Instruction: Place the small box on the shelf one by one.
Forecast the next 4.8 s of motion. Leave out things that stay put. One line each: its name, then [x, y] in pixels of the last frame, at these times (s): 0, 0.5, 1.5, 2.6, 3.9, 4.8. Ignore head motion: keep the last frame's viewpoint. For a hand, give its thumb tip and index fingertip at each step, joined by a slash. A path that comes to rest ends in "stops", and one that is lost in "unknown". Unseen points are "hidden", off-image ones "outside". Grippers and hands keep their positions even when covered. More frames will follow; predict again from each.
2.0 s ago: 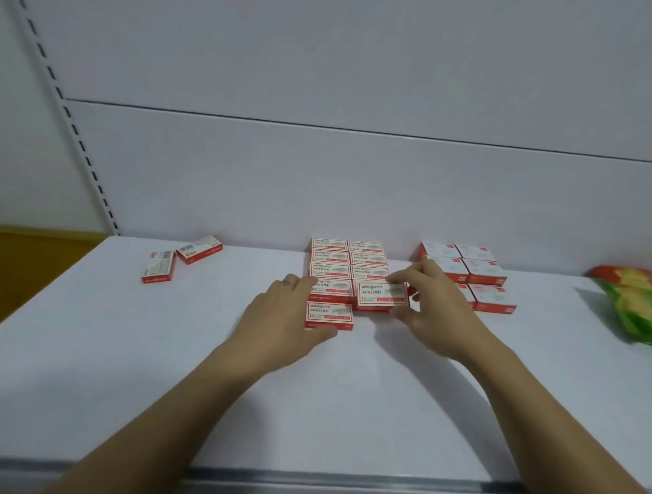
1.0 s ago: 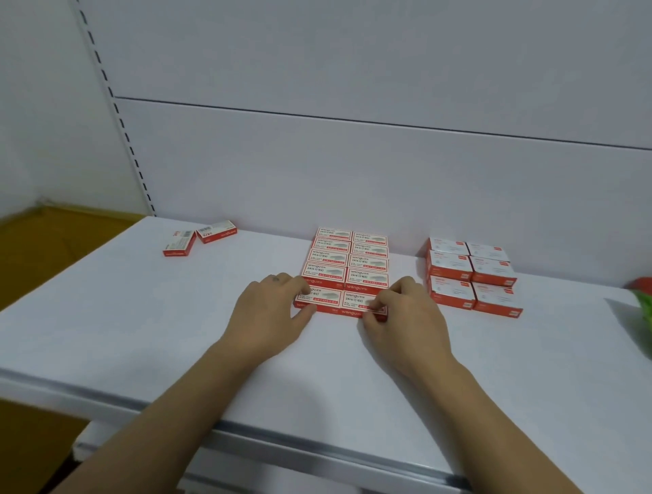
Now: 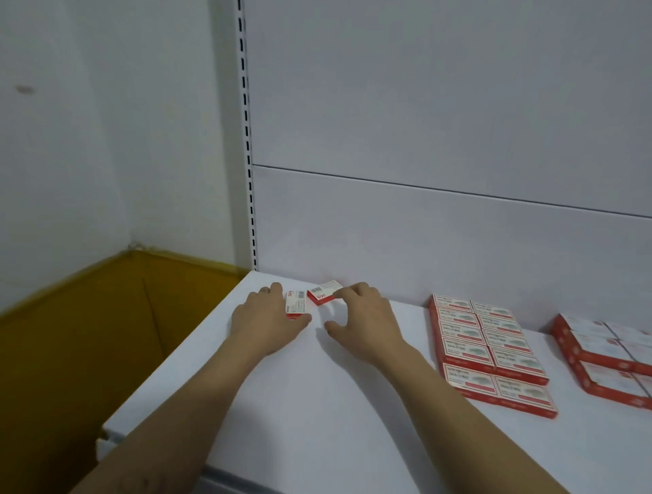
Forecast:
small red and white staple box: [294, 304] [293, 304] [420, 293] [426, 314] [436, 311] [484, 374]
left hand: [311, 311]/[280, 290] [306, 306]/[281, 296] [416, 309]/[419, 281] [438, 334]/[425, 302] [435, 328]/[423, 299] [467, 386]/[461, 340]
right hand: [325, 319]/[331, 289] [326, 326]/[331, 297] [438, 309]/[432, 271] [440, 311]/[421, 311] [452, 314]/[449, 297] [480, 392]/[480, 348]

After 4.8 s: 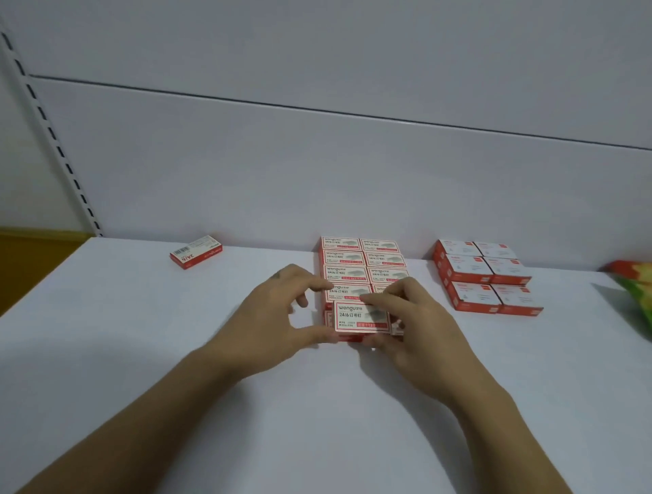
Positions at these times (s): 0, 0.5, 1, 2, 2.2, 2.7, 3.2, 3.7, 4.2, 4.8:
small red and white staple box: [197, 252] [197, 252] [197, 252] [189, 254] [187, 257] [285, 234] [437, 250] [443, 260] [452, 273] [457, 272]
left hand: [342, 334]/[337, 285] [337, 338]/[330, 314] [339, 332]/[334, 303] [144, 272]/[131, 246] [156, 270]/[146, 240] [258, 274]/[255, 222] [428, 262]/[431, 248] [426, 249]/[438, 225] [449, 268]/[447, 248] [450, 280]/[438, 269]
right hand: [358, 335]/[359, 289] [348, 332]/[348, 305] [344, 333]/[351, 305] [167, 262]/[206, 245] [166, 269]/[203, 257] [275, 258]/[296, 226] [437, 256]/[451, 235] [465, 266]/[459, 252] [468, 277]/[467, 259] [483, 271]/[483, 268]

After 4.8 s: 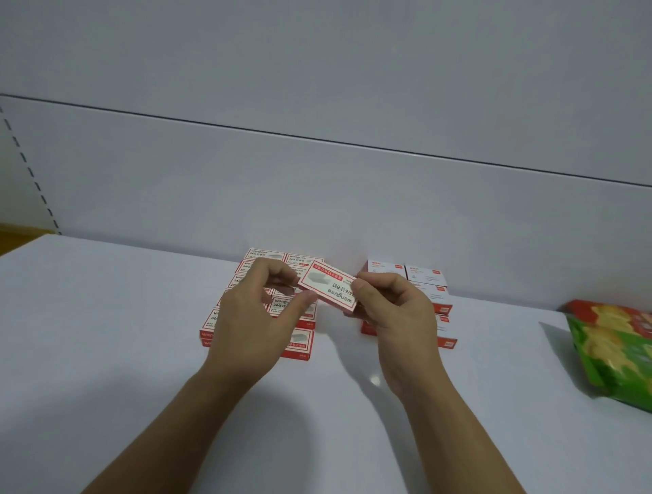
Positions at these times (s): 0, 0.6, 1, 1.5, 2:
small red and white staple box: [329, 285] [338, 289] [318, 279] [292, 310] [280, 333]
left hand: [315, 291]/[297, 278] [332, 311]/[327, 270] [286, 276]/[291, 247] [242, 311]/[239, 291] [233, 346]/[239, 336]
right hand: [354, 285]/[354, 283] [354, 280]/[347, 256] [323, 301]/[338, 258] [291, 330]/[308, 293] [288, 344]/[291, 310]

